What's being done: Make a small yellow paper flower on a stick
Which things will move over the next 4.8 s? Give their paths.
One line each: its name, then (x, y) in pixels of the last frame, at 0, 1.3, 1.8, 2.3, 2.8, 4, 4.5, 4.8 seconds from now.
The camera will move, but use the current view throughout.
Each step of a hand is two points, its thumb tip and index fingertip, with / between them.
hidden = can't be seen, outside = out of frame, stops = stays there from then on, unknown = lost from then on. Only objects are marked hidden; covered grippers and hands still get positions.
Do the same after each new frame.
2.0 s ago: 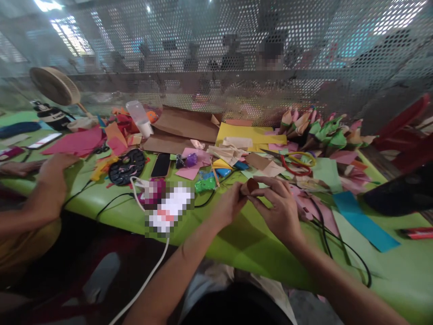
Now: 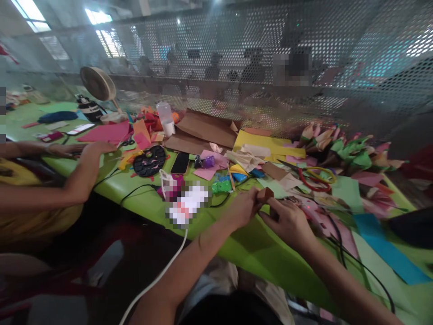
brown paper cone: (265, 195) hidden (243, 183) (245, 187) (239, 193) stops
beige tissue paper piece: (245, 161) (248, 161) (262, 185) (277, 200) (280, 218) (267, 228) (264, 227) (264, 223)
right hand: (264, 211)/(264, 210) (252, 164)/(254, 168) (264, 186)/(263, 175) (286, 199)/(278, 191) (297, 217)/(293, 210) (285, 239)/(279, 232) (284, 238)/(277, 239) (282, 230)/(278, 233)

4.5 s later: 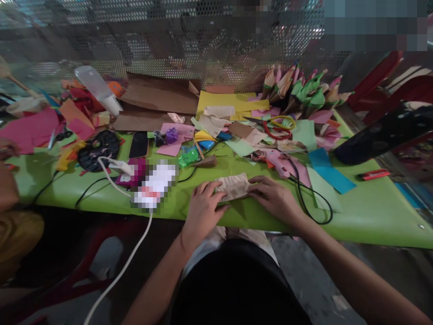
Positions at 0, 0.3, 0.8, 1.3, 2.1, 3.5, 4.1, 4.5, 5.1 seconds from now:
brown paper cone: (206, 162) (206, 162) (206, 162) (206, 162) (206, 162) (206, 162) (209, 164) (223, 158) (225, 165)
beige tissue paper piece: (233, 188) (233, 185) (232, 185) (231, 184) (216, 170) (246, 214) (255, 167) (267, 151) (246, 166)
left hand: (225, 205)/(228, 197) (220, 192)/(222, 192) (219, 191)/(222, 189) (221, 186)/(221, 182) (200, 183)/(199, 182) (236, 189)/(230, 187) (208, 170)/(208, 160) (223, 167)/(221, 155) (230, 171)/(229, 160)
right hand: (251, 192)/(245, 195) (249, 186)/(246, 189) (244, 188)/(241, 189) (243, 182)/(242, 180) (237, 244)/(231, 247) (246, 199)/(248, 201) (252, 170)/(256, 167) (249, 154)/(254, 155) (235, 167)/(230, 167)

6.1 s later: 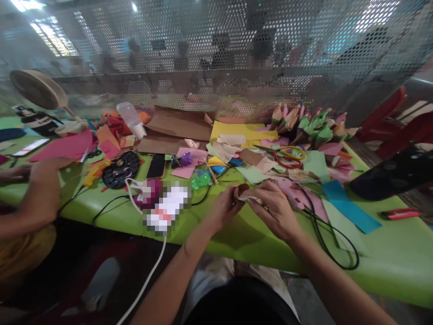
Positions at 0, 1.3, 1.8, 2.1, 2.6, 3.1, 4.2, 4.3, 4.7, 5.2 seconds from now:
beige tissue paper piece: (250, 197) (242, 185) (244, 186) (244, 187) (244, 190) (243, 190) hidden hidden hidden hidden
right hand: (248, 200)/(239, 201) (245, 200)/(238, 191) (245, 200)/(240, 191) (244, 200)/(239, 195) (243, 200)/(240, 198) (245, 198)/(241, 187) (248, 195)/(239, 191) (248, 198)/(239, 190) (239, 205)/(237, 202) (242, 207)/(232, 198)

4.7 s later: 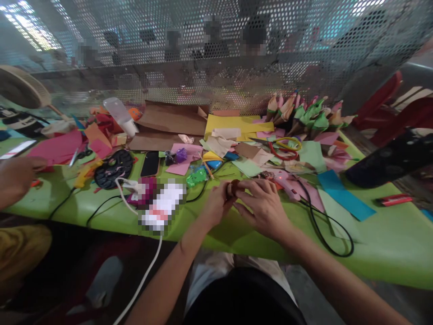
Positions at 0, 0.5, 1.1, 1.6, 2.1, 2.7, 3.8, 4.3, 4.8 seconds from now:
beige tissue paper sheet: (220, 145) (220, 145) (220, 145) (220, 145) (220, 145) (220, 145) (215, 146) (218, 145) (217, 125)
right hand: (235, 200)/(233, 196) (237, 202)/(228, 193) (241, 199)/(231, 187) (234, 205)/(232, 195) (236, 203)/(233, 199) (236, 200)/(230, 192) (216, 138)/(213, 137) (216, 135)/(215, 132) (223, 113)/(218, 110)

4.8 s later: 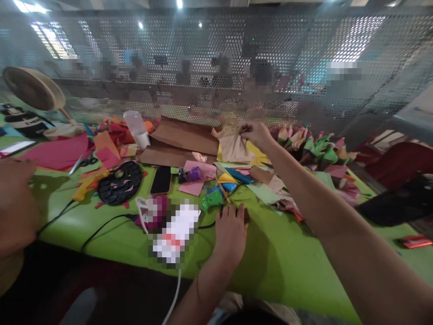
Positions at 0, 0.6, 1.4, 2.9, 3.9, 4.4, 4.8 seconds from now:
beige tissue paper sheet: (233, 146) (240, 157) (275, 194) (278, 211) (287, 190) (288, 192) (278, 191)
left hand: (244, 223)/(243, 206) (252, 218)/(239, 194) (258, 195)/(254, 171) (263, 222)/(262, 221) (272, 196)/(268, 182) (277, 203)/(278, 199) (262, 198)/(266, 202)
right hand: (241, 137)/(237, 134) (238, 143)/(242, 144) (288, 191)/(278, 166) (290, 217)/(278, 204) (288, 194)/(287, 195) (284, 194)/(288, 198) (277, 199)/(270, 181)

